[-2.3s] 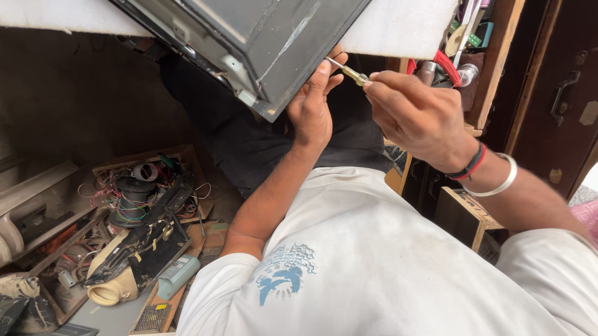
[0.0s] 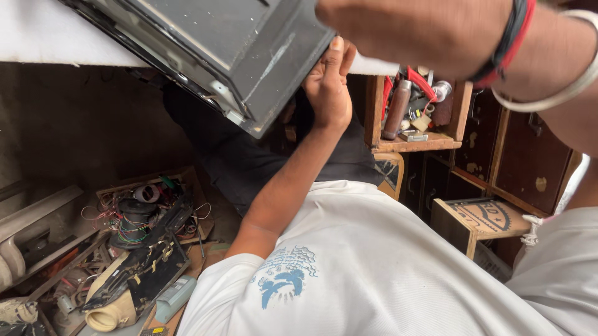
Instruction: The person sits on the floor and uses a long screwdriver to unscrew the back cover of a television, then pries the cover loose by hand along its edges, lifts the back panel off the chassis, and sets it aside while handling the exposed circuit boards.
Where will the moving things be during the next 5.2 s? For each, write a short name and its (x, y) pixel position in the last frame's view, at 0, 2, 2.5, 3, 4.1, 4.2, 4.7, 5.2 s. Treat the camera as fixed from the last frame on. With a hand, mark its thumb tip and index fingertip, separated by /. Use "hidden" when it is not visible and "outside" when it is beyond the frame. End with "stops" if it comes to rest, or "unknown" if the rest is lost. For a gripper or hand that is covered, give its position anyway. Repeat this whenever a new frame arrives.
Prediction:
dark gray flat-screen television: (220, 42) (209, 22) (214, 16) (204, 7) (202, 9) (200, 5) (208, 9) (209, 20)
screwdriver with translucent yellow handle: hidden hidden (409, 11) hidden hidden hidden (396, 1) (372, 35)
left hand: (336, 38)/(341, 41) (360, 6)/outside (361, 7)/outside (362, 7)/outside (362, 5)/outside (362, 4)/outside (361, 7)/outside (340, 47)/(339, 25)

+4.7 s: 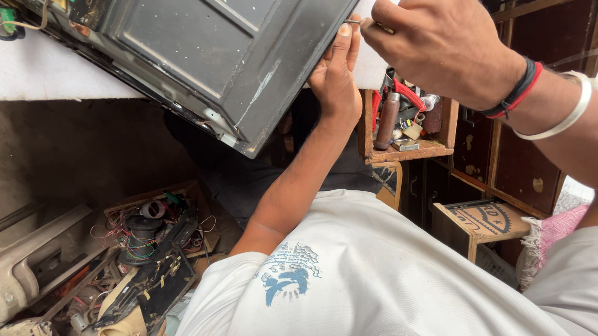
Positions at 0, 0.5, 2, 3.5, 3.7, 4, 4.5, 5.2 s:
dark gray flat-screen television: (198, 45) (200, 53) (204, 55) outside outside outside outside outside
screwdriver with translucent yellow handle: (374, 25) (354, 57) (498, 30) (420, 95) stops
left hand: (344, 29)/(342, 17) (327, 66)/(326, 45) (318, 85)/(319, 63) (324, 47)/(322, 28) (315, 51)/(318, 33) (320, 96)/(327, 84) (251, 128)/(252, 114) (227, 138)/(250, 116)
right hand: (392, 42)/(377, 28) (370, 63)/(360, 52) (474, 30)/(477, 35) (350, 38)/(355, 24) (348, 38)/(354, 23) (351, 32)/(355, 18) (357, 35)/(359, 15) (345, 47)/(338, 33)

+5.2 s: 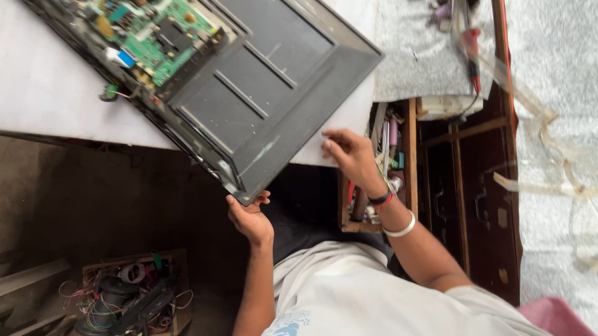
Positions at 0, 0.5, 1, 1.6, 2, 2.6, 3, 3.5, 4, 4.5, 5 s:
dark gray flat-screen television: (210, 63) (246, 115) (265, 148) (258, 157) (258, 154) (251, 150) (272, 152) (279, 144) (278, 143) (264, 152) (259, 154)
left hand: (228, 198)/(251, 184) (249, 204)/(245, 186) (249, 199)/(251, 187) (264, 195)/(240, 183) (262, 190)/(260, 184) (263, 191)/(262, 189) (220, 188)/(219, 176) (224, 185)/(233, 167) (227, 183)/(233, 172) (235, 199)/(211, 180) (259, 197)/(250, 192)
right hand: (328, 142)/(324, 133) (335, 139)/(332, 127) (297, 171)/(293, 163) (278, 180)/(275, 171) (276, 181)/(272, 171) (275, 184)/(272, 176) (262, 204)/(257, 189) (256, 204)/(256, 186) (257, 205)/(255, 189) (275, 194)/(273, 183) (275, 184)/(272, 172)

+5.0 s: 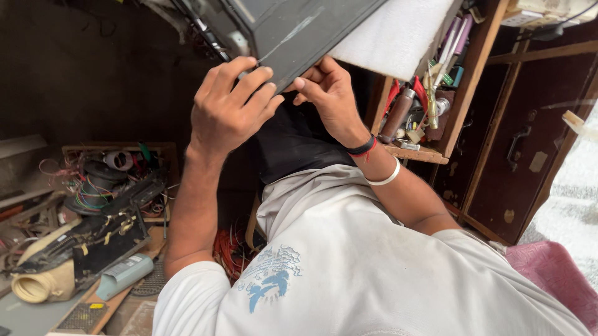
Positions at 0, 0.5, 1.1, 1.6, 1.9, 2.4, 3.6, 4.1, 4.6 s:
dark gray flat-screen television: (285, 30) outside (258, 19) (259, 38) (256, 42) (263, 49) (254, 36) (221, 9) (220, 3)
screwdriver with translucent yellow handle: (431, 103) (431, 103) (431, 103) (431, 103) (431, 103) (431, 103) (431, 103) (433, 109) (474, 73)
left hand: (278, 93)/(269, 83) (228, 111)/(222, 88) (221, 107)/(227, 96) (226, 109)/(229, 107) (226, 108)/(230, 103) (249, 119)/(221, 61) (248, 108)/(233, 76) (336, 90)/(346, 76) (339, 39)/(353, 31)
right hand: (297, 79)/(295, 61) (250, 107)/(244, 92) (260, 104)/(261, 82) (269, 96)/(268, 79) (301, 78)/(297, 65) (294, 81)/(298, 57) (292, 86)/(293, 67) (439, 88)/(447, 81) (460, 74)/(460, 52)

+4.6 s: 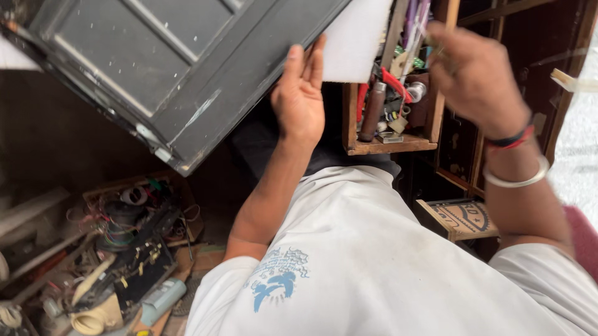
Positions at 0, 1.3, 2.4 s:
screwdriver with translucent yellow handle: (439, 54) hidden (363, 36)
left hand: (293, 51)/(306, 37) (338, 43)/(337, 34) (333, 42)/(345, 24)
right hand: (425, 58)/(419, 36) (378, 26)/(341, 10) (371, 49)/(333, 25)

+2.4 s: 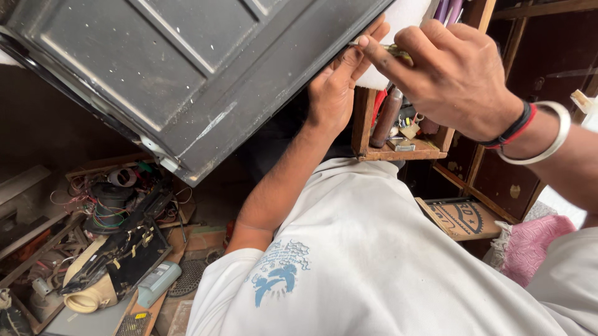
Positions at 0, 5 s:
dark gray flat-screen television: (178, 56) (173, 16)
left hand: (354, 45)/(368, 25) (388, 10)/outside
right hand: (400, 64)/(364, 37) outside

